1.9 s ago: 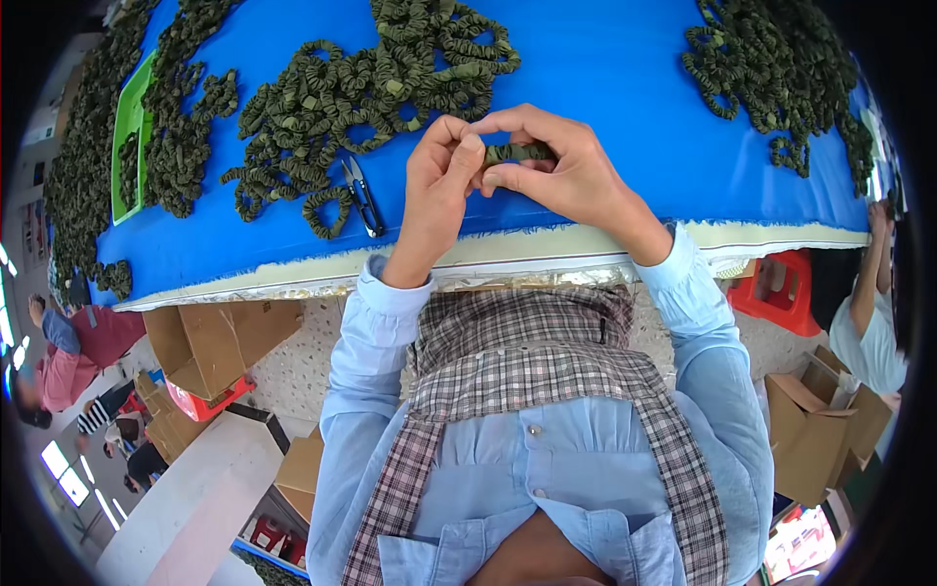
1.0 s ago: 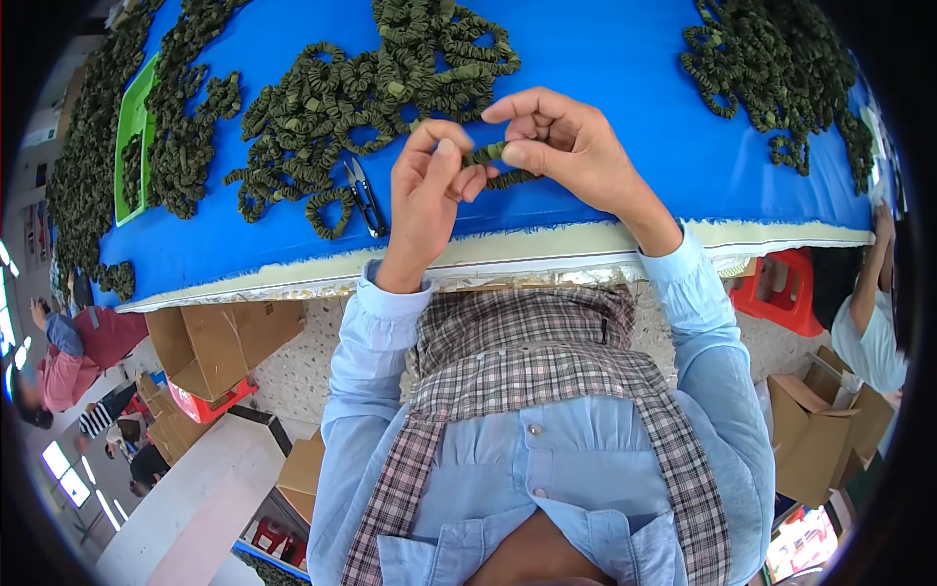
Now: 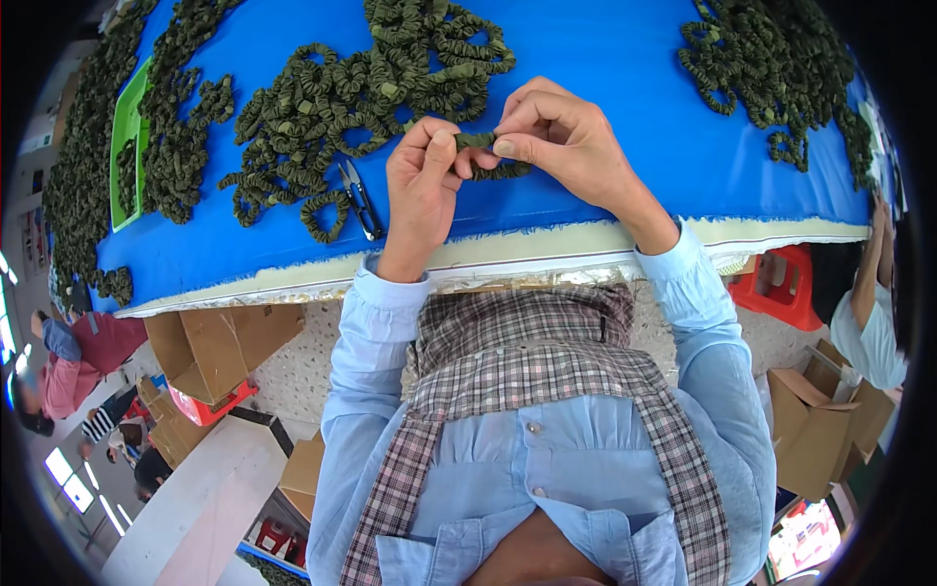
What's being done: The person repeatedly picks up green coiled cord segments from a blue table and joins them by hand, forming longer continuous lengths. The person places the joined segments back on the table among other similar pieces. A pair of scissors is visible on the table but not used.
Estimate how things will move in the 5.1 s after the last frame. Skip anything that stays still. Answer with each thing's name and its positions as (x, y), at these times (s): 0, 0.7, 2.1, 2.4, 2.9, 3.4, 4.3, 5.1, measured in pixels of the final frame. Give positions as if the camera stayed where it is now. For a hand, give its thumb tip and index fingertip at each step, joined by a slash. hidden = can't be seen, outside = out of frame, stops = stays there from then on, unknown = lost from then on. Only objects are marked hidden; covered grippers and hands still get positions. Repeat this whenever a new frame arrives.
dark green coiled cord loop: (490, 154) (484, 159) (517, 161) (517, 162) (511, 157) stops
left hand: (446, 128)/(463, 139) (464, 136)/(467, 134) (472, 153)/(463, 139) (487, 155)/(485, 159) (473, 145)/(473, 152) (483, 153)/(485, 154) (482, 151)/(474, 152) (480, 153)/(471, 147)
right hand: (503, 148)/(502, 135) (500, 147)/(491, 106) (501, 165)/(493, 148) (500, 174)/(494, 133) (505, 161)/(506, 142) (513, 157)/(510, 145) (499, 165)/(484, 132) (496, 160)/(505, 145)

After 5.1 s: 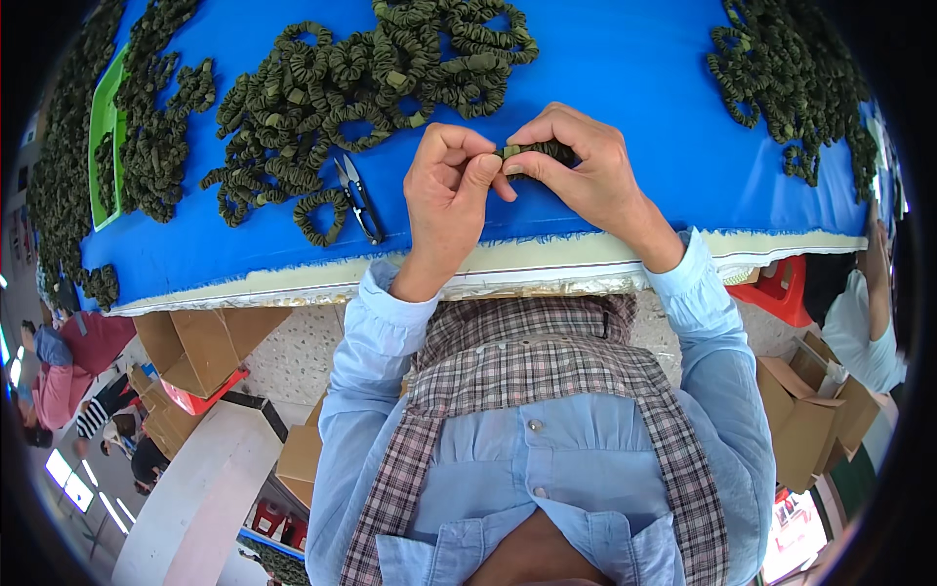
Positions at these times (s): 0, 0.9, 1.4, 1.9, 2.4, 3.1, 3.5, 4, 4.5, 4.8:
left hand: (496, 153)/(485, 146) (497, 158)/(489, 143) (486, 151)/(486, 136) (500, 156)/(499, 144) (501, 153)/(498, 155) (501, 159)/(480, 152) (492, 155)/(477, 150) (498, 155)/(482, 150) (484, 133)/(475, 125) (487, 130)/(480, 117)
right hand: (513, 162)/(523, 145) (512, 171)/(520, 160) (522, 155)/(524, 141) (524, 152)/(527, 146) (523, 164)/(523, 149) (513, 169)/(511, 155) (511, 175)/(512, 158) (509, 172)/(526, 162) (510, 154)/(513, 132) (509, 154)/(501, 126)

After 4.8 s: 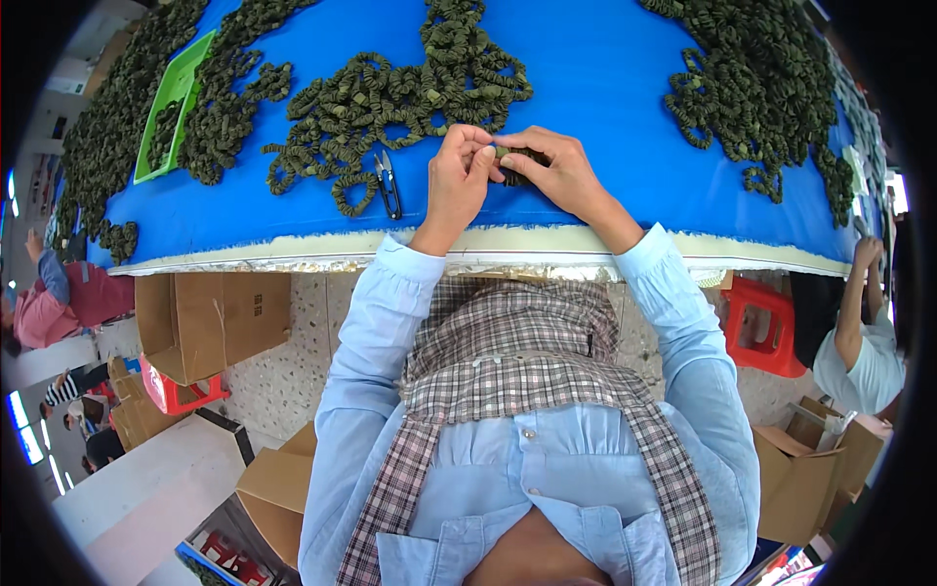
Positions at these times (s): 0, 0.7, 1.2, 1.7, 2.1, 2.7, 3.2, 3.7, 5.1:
dark green coiled cord loop: (518, 163) (508, 161) (522, 153) (698, 175) hidden hidden hidden hidden hidden
dark green coiled cord loop: (480, 110) (480, 110) (480, 110) (480, 110) (480, 110) (477, 112) (498, 136) (505, 134) (495, 148)
left hand: (491, 147)/(487, 139) (481, 144)/(478, 136) (482, 138)/(476, 122) (508, 268)/(513, 221) (504, 283)/(515, 280) (462, 189)/(472, 181) (475, 141)/(469, 125) (484, 144)/(482, 124) (439, 145)/(438, 126)
right hand: (506, 162)/(501, 142) (497, 159)/(501, 145) (541, 150)/(545, 134) (712, 183)/(717, 179) (659, 163)/(663, 156) (495, 110)/(501, 98) (521, 153)/(515, 119) (538, 130)/(525, 110) (558, 134)/(537, 112)

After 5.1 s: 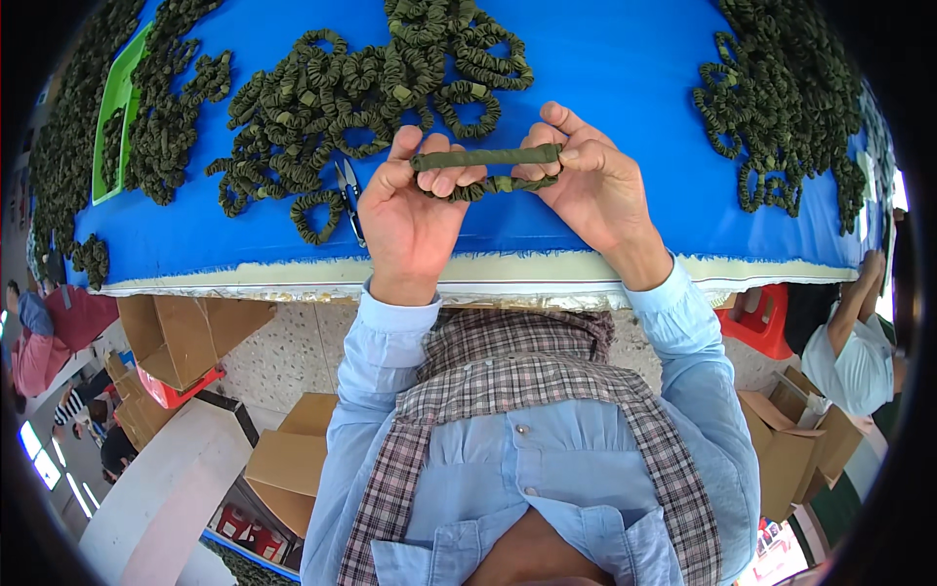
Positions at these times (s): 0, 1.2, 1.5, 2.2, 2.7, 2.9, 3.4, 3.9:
dark green coiled cord loop: (488, 170) (482, 167) (504, 188) (502, 203) (510, 203) (510, 201) (490, 211) (518, 199)
left hand: (414, 167)/(411, 143) (470, 165)/(451, 132) (493, 193)/(484, 163) (480, 198)/(472, 211) (488, 192)/(478, 213) (476, 188)/(470, 205) (502, 201)/(507, 200) (491, 184)/(485, 201)
right hand: (570, 154)/(543, 113) (517, 193)/(516, 170) (535, 192)/(522, 163) (520, 215)/(520, 181) (499, 222)/(504, 197) (507, 213)/(508, 192) (534, 195)/(517, 159) (497, 216)/(495, 174)

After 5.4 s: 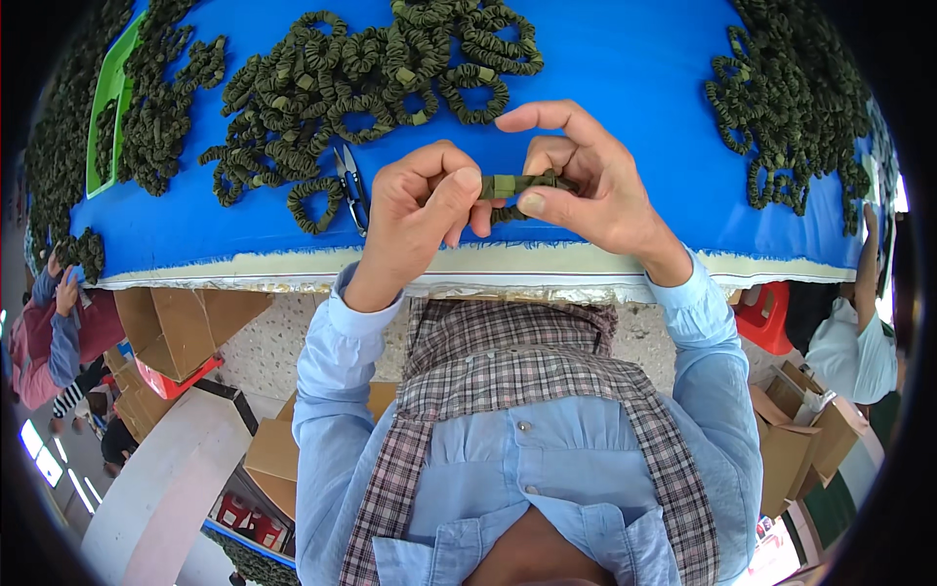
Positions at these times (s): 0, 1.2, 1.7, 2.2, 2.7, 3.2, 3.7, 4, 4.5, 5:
left hand: (476, 171)/(480, 192) (498, 174)/(503, 182) (479, 155)/(483, 173) (476, 177)/(469, 167) (495, 176)/(493, 158) (510, 163)/(505, 176) (496, 154)/(495, 136) (474, 165)/(481, 154) (500, 169)/(497, 194) (485, 157)/(491, 176)
right hand: (522, 208)/(508, 134) (519, 185)/(506, 129) (584, 147)/(561, 123) (531, 183)/(523, 153) (562, 149)/(566, 129) (528, 168)/(521, 151) (506, 195)/(498, 176) (509, 192)/(512, 176) (503, 202)/(514, 186) (516, 189)/(524, 172)

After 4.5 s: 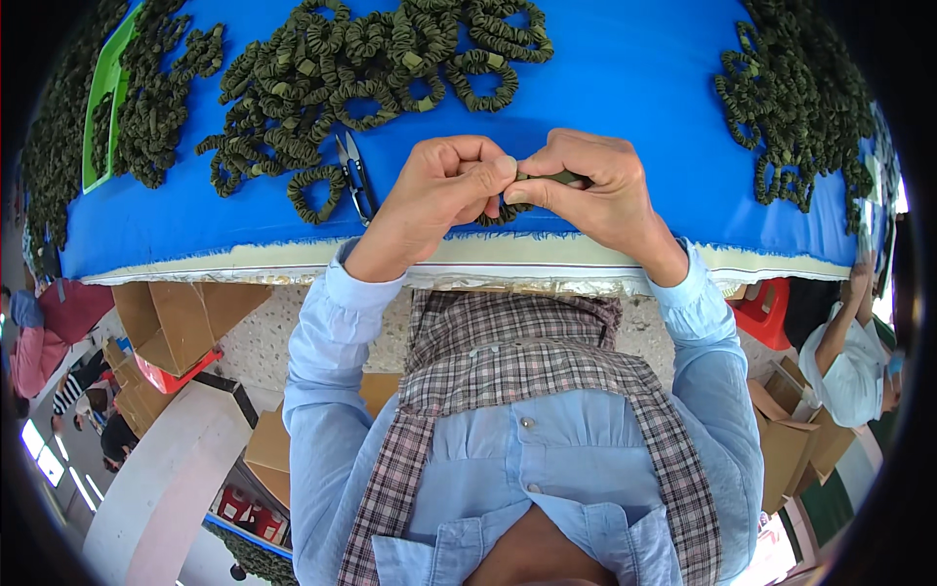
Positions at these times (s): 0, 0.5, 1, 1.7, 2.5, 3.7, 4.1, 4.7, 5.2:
dark green coiled cord loop: (524, 190) (520, 180) (509, 177) (515, 180) (502, 172) (495, 136) (502, 154) (506, 164) (530, 132)
left hand: (510, 159)/(506, 184) (494, 145)/(500, 165) (503, 168)/(496, 160) (512, 167)/(508, 163) (493, 152)/(482, 166) (444, 116)/(460, 109) (503, 144)/(496, 117) (509, 119)/(504, 124) (486, 56)/(497, 67)
right hand: (513, 192)/(523, 176) (526, 179)/(534, 162) (527, 172)/(531, 156) (512, 195)/(501, 147) (514, 181)/(522, 162) (524, 148)/(515, 124) (523, 156)/(521, 121) (513, 174)/(535, 178) (557, 184)/(576, 188)

